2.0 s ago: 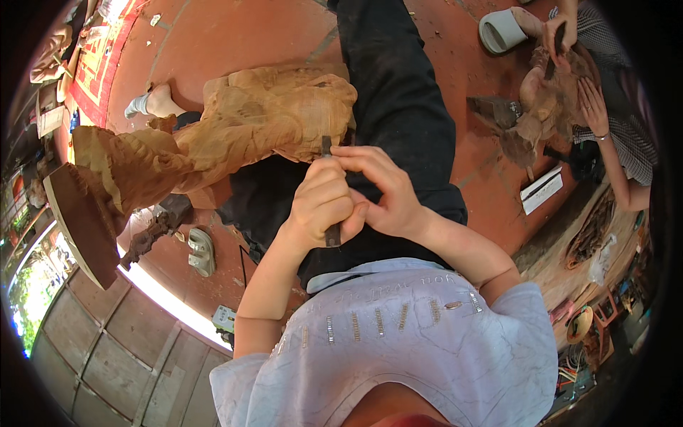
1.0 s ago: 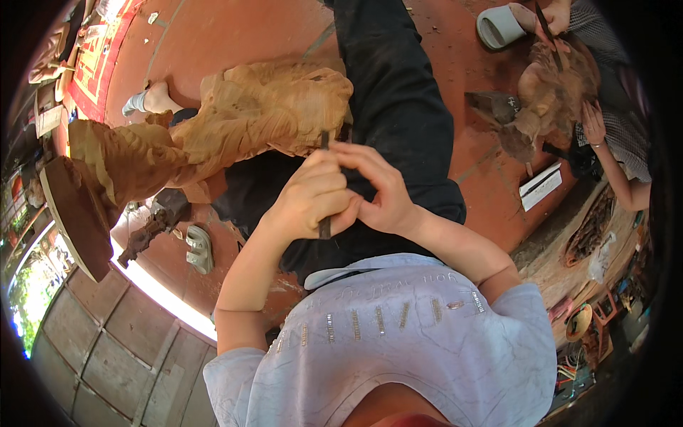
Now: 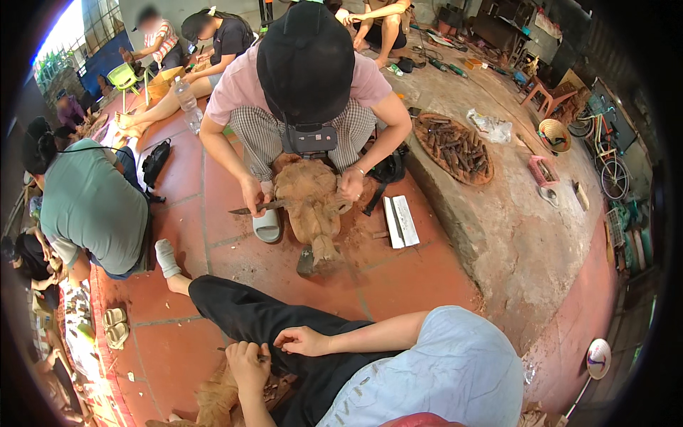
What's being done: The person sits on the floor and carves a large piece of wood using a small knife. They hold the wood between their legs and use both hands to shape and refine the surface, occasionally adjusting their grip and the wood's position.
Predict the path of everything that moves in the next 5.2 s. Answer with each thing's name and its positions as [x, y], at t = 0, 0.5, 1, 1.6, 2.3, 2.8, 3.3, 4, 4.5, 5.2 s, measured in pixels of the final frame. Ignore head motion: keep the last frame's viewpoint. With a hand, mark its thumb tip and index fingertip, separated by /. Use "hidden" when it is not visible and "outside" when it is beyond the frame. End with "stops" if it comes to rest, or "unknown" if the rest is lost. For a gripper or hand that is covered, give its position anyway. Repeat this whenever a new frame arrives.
small flat carving knife: [246, 353] [245, 357] [253, 364] [249, 365] [251, 364] [252, 368] [250, 365] [246, 364] [246, 361] [244, 356]
left hand: [264, 347]/[258, 357] [255, 348]/[249, 358] [262, 352]/[258, 355] [257, 353]/[253, 355] [260, 353]/[255, 356] [261, 355]/[256, 357] [258, 352]/[253, 355] [253, 350]/[250, 353] [253, 350]/[249, 352] [251, 347]/[248, 347]
right hand: [284, 346]/[277, 345] [283, 345]/[275, 345] [283, 346]/[275, 346] [283, 346]/[275, 346] [282, 345]/[275, 345] [284, 346]/[276, 346] [284, 346]/[275, 347] [282, 347]/[274, 346] [281, 346]/[273, 347] [267, 300]/[259, 284]

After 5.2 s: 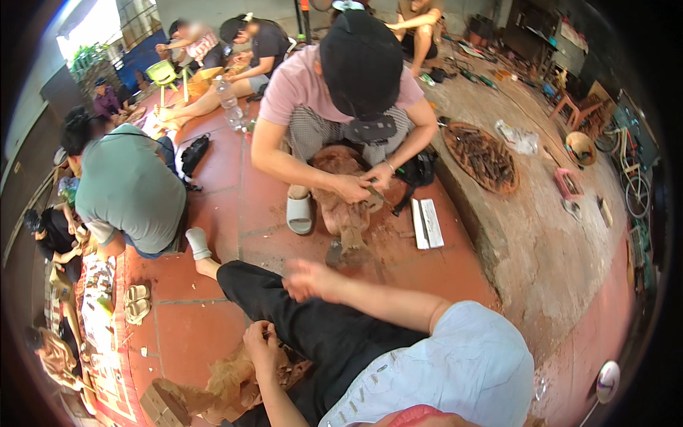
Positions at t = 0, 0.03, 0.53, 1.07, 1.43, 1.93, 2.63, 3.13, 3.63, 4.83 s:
right hand: [293, 281]/[287, 267] [293, 263]/[286, 248] [314, 340]/[300, 310] [345, 332]/[339, 294] [344, 320]/[348, 269] [308, 306]/[300, 266] [290, 311]/[277, 292] [302, 354]/[284, 341] [300, 351]/[286, 341] [281, 346]/[271, 332]

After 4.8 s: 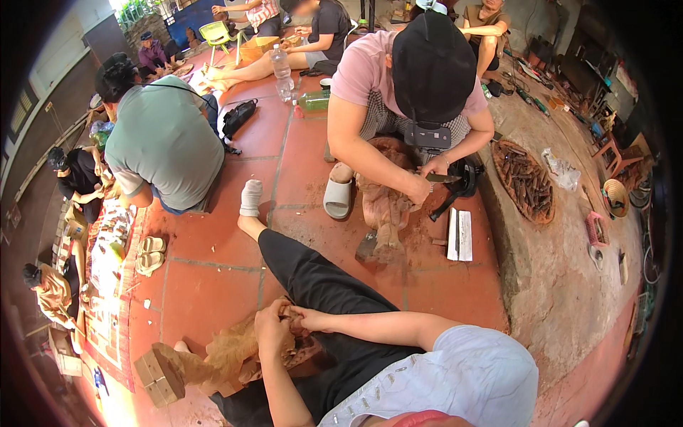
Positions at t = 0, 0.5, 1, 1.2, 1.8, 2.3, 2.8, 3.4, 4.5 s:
left hand: [288, 310]/[287, 304] [285, 313]/[286, 304] [286, 306]/[286, 301] [282, 314]/[284, 306] [288, 312]/[286, 307] [288, 308]/[286, 303] [286, 311]/[285, 305] [289, 302]/[289, 297] [281, 354]/[281, 349]
right hand: [293, 326]/[285, 310] [305, 302]/[298, 283] [306, 306]/[296, 285] [304, 313]/[292, 293] [299, 294]/[294, 266] [376, 224]/[379, 197] [328, 333]/[314, 314] [316, 330]/[301, 304] [280, 350]/[267, 335]

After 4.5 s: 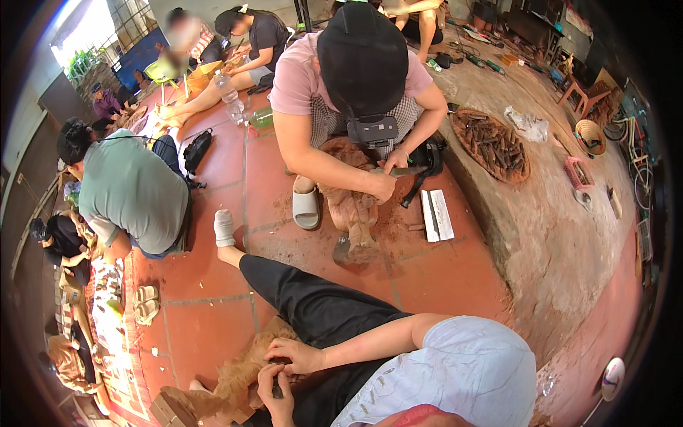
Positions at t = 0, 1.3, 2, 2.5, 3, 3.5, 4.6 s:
small flat carving knife: [276, 381] [277, 395] [267, 379] [263, 390] [262, 381] stops
left hand: [282, 373]/[280, 368] [278, 384]/[280, 379] [269, 374]/[270, 370] [267, 376]/[266, 371] [264, 374]/[266, 370] stops
right hand: [281, 369]/[266, 358] [291, 378]/[272, 368] [293, 372]/[270, 358] [289, 381]/[265, 366] [291, 376]/[266, 361] [504, 124]/[511, 101] [325, 375]/[314, 371]

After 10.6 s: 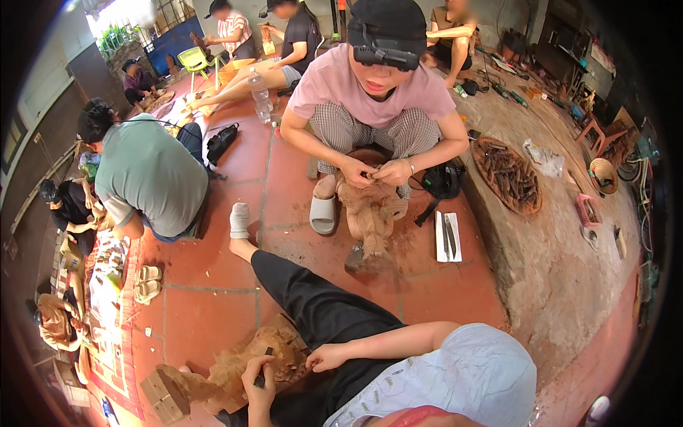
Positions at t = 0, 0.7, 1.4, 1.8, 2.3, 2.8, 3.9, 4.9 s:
left hand: [266, 365]/[269, 360] [266, 367]/[269, 362] [259, 369]/[263, 366] [264, 365]/[266, 360] [263, 363]/[260, 361] [266, 358]/[264, 358] [264, 365]/[264, 373] [264, 362]/[268, 370]

